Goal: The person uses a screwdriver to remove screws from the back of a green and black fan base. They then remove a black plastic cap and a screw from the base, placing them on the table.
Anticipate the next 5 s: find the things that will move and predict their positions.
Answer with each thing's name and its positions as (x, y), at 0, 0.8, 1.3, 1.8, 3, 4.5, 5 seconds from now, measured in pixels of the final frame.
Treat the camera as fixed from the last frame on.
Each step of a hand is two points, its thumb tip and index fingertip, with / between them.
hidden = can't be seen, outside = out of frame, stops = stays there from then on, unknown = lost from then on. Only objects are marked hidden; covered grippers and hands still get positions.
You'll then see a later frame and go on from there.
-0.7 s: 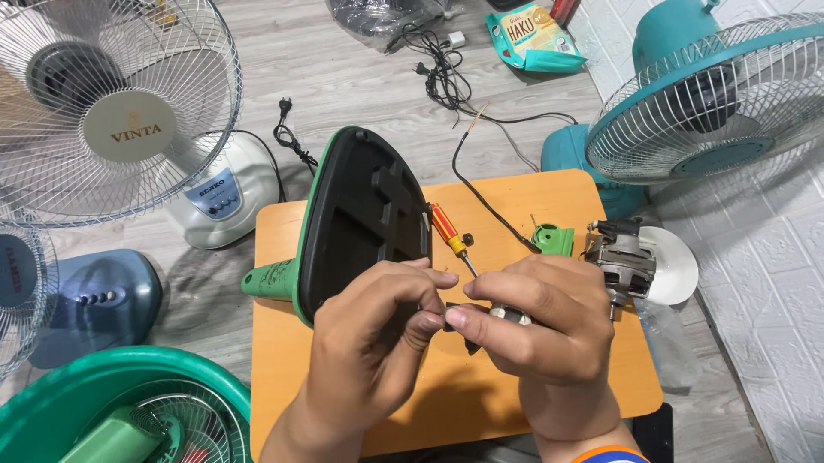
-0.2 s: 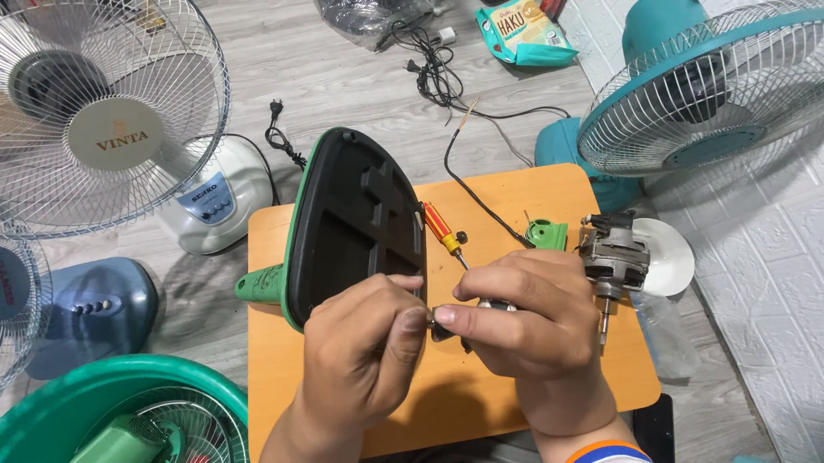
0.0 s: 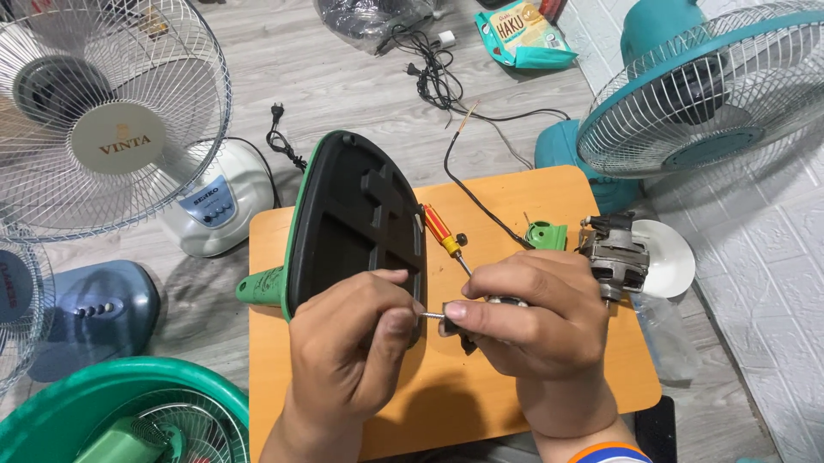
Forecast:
American flag pattern screwdriver: (500, 305) (501, 310) (574, 319) (674, 377) (676, 413) (657, 317) (553, 262)
black rubber foot with screw: hidden hidden (393, 312) (395, 324) (420, 334) (405, 277) (356, 288)
left hand: (416, 315)/(417, 322) (434, 346)/(427, 321) (405, 341)/(409, 299) (402, 346)/(409, 316) (430, 353)/(431, 324) (337, 316)/(302, 261) (323, 364)/(326, 276)
right hand: (444, 304)/(456, 316) (445, 316)/(453, 328) (591, 359)/(628, 317) (803, 368)/outside (763, 434)/(777, 425) (706, 307)/(805, 334) (668, 258)/(660, 230)

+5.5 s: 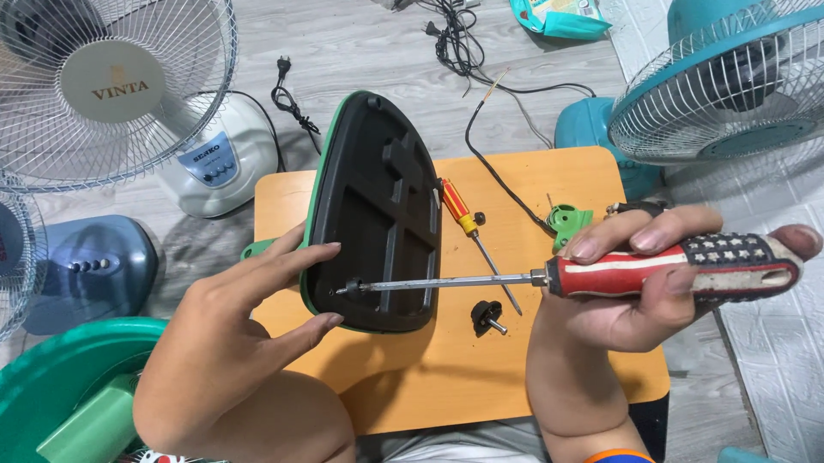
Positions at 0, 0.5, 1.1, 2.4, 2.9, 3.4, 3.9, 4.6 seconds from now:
American flag pattern screwdriver: (569, 277) (563, 285) (561, 286) (555, 290) (557, 287) (560, 299) (563, 307) (558, 318)
black rubber foot with screw: (353, 288) (345, 292) (342, 296) (338, 302) (339, 297) (343, 304) (343, 297) (337, 302)
left hand: (325, 332)/(330, 246) (325, 332)/(330, 247) (332, 332)/(329, 250) (329, 330)/(331, 252) (329, 323)/(331, 258) (326, 321)/(327, 281) (342, 326)/(331, 278) (332, 329)/(335, 284)
right hand: (679, 266)/(666, 230) (674, 287)/(661, 246) (678, 292)/(737, 245) (677, 293)/(654, 248) (661, 288)/(649, 252) (671, 302)/(650, 266) (679, 348)/(671, 282) (695, 401)/(713, 272)

